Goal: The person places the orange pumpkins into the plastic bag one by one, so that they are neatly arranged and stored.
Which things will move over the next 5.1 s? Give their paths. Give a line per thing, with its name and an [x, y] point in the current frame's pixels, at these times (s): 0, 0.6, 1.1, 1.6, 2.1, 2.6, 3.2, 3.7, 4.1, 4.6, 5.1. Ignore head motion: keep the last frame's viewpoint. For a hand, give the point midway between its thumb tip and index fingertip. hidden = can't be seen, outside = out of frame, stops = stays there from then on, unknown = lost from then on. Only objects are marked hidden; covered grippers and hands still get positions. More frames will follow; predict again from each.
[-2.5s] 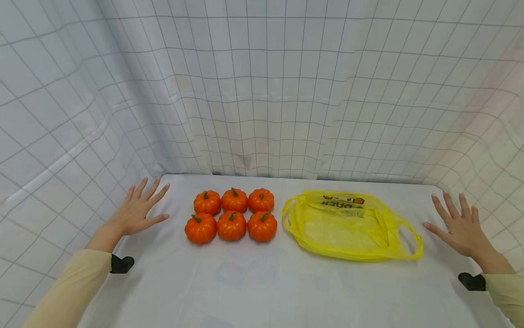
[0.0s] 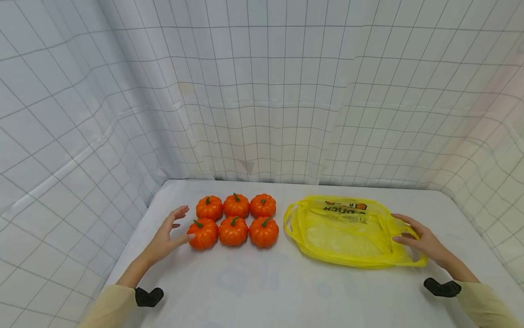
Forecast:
small orange pumpkin: [203, 234] [203, 234] [203, 234] [203, 234] [202, 234] [201, 234] [208, 228] [234, 227] [261, 226] [295, 216] [325, 215]
left hand: [183, 219] [182, 227] [188, 233] [190, 234] [192, 233] [190, 233] [195, 228] [221, 226] [248, 223] [283, 214] [315, 213]

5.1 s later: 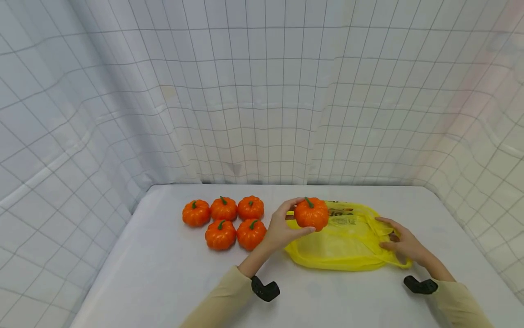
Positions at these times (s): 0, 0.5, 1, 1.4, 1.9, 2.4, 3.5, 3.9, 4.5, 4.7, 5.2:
small orange pumpkin: [311, 214] [336, 215] [354, 220] [360, 221] stops
left hand: [301, 212] [326, 213] [346, 217] [351, 219] [354, 220] [353, 219] [348, 217] [339, 213] [317, 208] [307, 207] [277, 205]

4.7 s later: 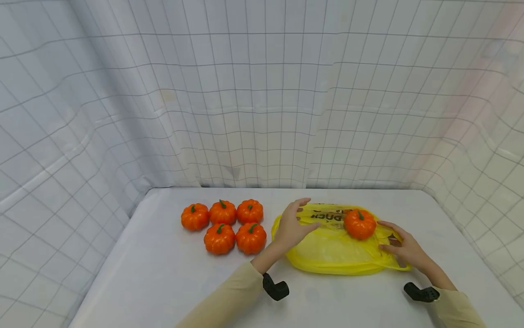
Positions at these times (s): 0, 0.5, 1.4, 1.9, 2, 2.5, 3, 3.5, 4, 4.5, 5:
left hand: [307, 210] [277, 208] [214, 215] [184, 218] [182, 218] [180, 216] [181, 212] [185, 212] stops

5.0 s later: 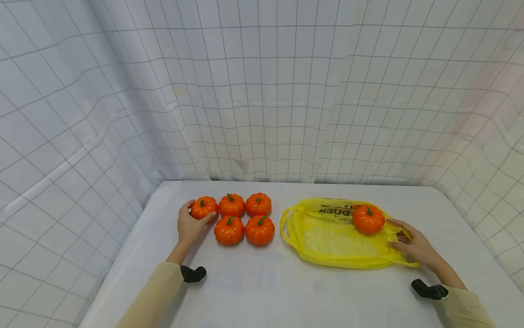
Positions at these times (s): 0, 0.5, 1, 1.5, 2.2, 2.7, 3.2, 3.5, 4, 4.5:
small orange pumpkin: [204, 209] [201, 210] [199, 203] [213, 195] [255, 195] [283, 203] [306, 207] [316, 209] [334, 215] [337, 218]
left hand: [196, 206] [192, 206] [191, 200] [205, 192] [246, 191] [275, 198] [299, 203] [309, 204] [327, 211] [331, 214]

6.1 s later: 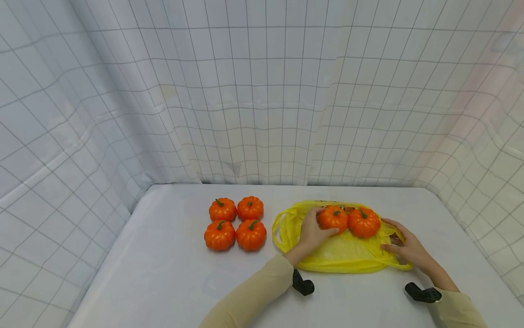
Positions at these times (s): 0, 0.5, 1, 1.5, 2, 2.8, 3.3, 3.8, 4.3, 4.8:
left hand: [323, 218] [323, 216] [321, 216] [315, 212] [305, 209] [272, 212] [249, 216] [221, 219] [210, 228] [211, 231]

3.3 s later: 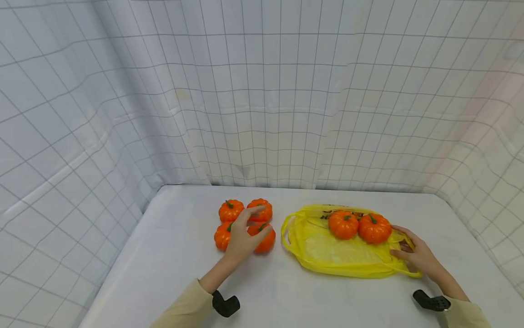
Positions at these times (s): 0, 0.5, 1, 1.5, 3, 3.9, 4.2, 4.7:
small orange pumpkin: [227, 237] [227, 237] [227, 237] [230, 237] [229, 238] [227, 232] [239, 230] [263, 228]
left hand: [260, 217] [231, 220] [220, 228] [221, 232] [220, 234] [218, 229] [229, 227] [252, 225]

